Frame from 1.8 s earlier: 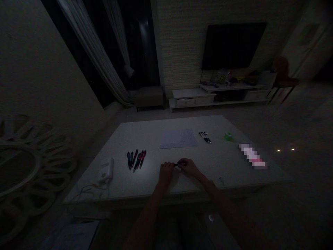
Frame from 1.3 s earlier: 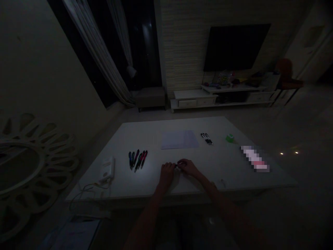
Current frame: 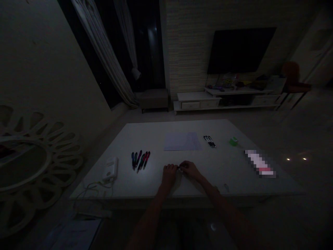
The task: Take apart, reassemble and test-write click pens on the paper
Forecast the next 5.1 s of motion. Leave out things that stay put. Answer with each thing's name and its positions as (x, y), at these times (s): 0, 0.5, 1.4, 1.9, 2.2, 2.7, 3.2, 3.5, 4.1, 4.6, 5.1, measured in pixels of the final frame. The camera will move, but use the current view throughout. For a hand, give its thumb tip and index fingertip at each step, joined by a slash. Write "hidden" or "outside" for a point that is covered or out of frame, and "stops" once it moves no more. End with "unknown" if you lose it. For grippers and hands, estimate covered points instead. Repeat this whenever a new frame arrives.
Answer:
black pen grip section: hidden hidden hidden hidden hidden hidden hidden hidden (185, 166) (199, 161) (186, 160)
right hand: (180, 166)/(180, 168) (179, 167)/(179, 167) (180, 166)/(180, 166) (180, 167)/(180, 167) (180, 167)/(181, 166) (181, 166)/(182, 168) (180, 166)/(182, 170) (181, 166)/(181, 168) (182, 167)/(182, 165) (197, 163)/(197, 160) (187, 159)/(187, 159)

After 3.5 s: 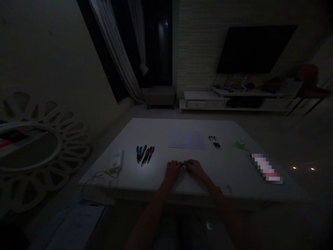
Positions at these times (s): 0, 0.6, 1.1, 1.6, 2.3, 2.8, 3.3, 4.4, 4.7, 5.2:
black pen grip section: hidden (189, 164) (202, 160) (190, 158) (190, 159) (190, 156) (192, 152) (193, 151) (190, 158) (189, 160)
thin pen ink refill: hidden hidden (185, 163) (184, 163) (185, 163) (186, 163) (193, 166) (190, 163) stops
right hand: (184, 163)/(185, 165) (186, 164)/(185, 162) (201, 161)/(201, 159) (191, 156)/(190, 156) (195, 161)/(195, 161) (193, 160)/(193, 161) (198, 166)/(197, 167) (196, 153)/(196, 153) (194, 159)/(193, 159) (202, 162)/(201, 161)

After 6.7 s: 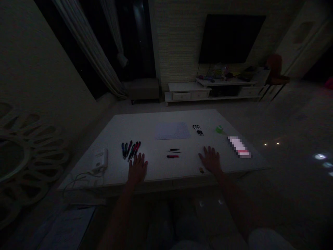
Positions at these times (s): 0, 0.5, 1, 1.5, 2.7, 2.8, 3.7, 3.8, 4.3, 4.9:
red click pen: (173, 156) (173, 156) (173, 156) (173, 156) (163, 156) (163, 156) hidden hidden hidden hidden
left hand: (146, 163)/(144, 155) (147, 163)/(144, 155) (146, 163)/(144, 156) (145, 164)/(144, 158) (163, 156)/(166, 153) (164, 155)/(166, 153) (169, 159)/(171, 158) (165, 158)/(168, 156) stops
right hand: (200, 155)/(205, 148) (201, 155)/(205, 148) (201, 155)/(205, 148) (203, 156)/(205, 150) (179, 153)/(178, 154) (179, 153)/(177, 154) (174, 156)/(172, 152) (177, 155)/(175, 152) (175, 152)/(173, 151) (174, 151)/(173, 151)

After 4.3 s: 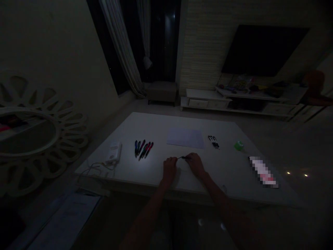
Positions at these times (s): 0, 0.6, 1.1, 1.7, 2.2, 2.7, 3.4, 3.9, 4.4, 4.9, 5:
left hand: (175, 161)/(177, 161) (175, 163)/(177, 161) (176, 164)/(178, 162) (176, 164)/(178, 162) (177, 164)/(179, 162) (175, 164)/(178, 161) (176, 164)/(178, 162) (178, 164)/(180, 162) (180, 166)/(181, 164) stops
right hand: (187, 160)/(185, 158) (186, 159)/(184, 158) (187, 157)/(186, 157) (186, 157)/(185, 157) (182, 162)/(181, 159) (192, 156)/(191, 156) (192, 157)/(191, 156) (186, 161)/(185, 159) (186, 160)/(187, 166) stops

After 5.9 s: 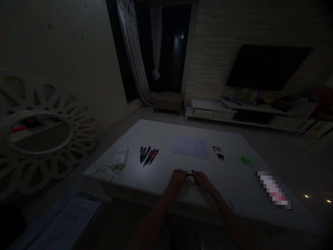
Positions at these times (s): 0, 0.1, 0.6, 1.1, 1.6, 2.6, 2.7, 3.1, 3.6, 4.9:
red click pen: (189, 174) (189, 175) (189, 175) (189, 176) (189, 176) (195, 145) (195, 143) (195, 136) (193, 136) (195, 143)
left hand: (186, 178)/(187, 176) (186, 177)/(187, 176) (187, 178)/(187, 177) (187, 179)/(188, 177) (187, 179)/(188, 177) (179, 154)/(181, 148) (179, 153)/(182, 150) (181, 156)/(184, 153) stops
right hand: (193, 171)/(195, 180) (192, 172)/(194, 179) (193, 173)/(195, 181) (193, 172)/(195, 182) (192, 176)/(194, 179) (194, 152)/(194, 154) unknown

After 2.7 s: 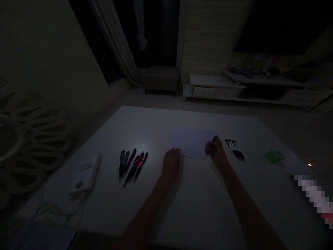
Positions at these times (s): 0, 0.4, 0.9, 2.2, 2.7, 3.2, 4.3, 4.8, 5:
red click pen: (205, 147) (201, 132) (197, 132) (200, 142) (198, 142) (196, 137) (239, 151) (242, 154) (242, 154)
left hand: (177, 159)/(181, 152) (181, 160)/(184, 156) (181, 160)/(184, 156) (182, 160)/(185, 156) (182, 160)/(185, 156) (181, 160)/(185, 156) (158, 198)/(161, 188) (127, 184)/(129, 183) (136, 179)/(139, 180)

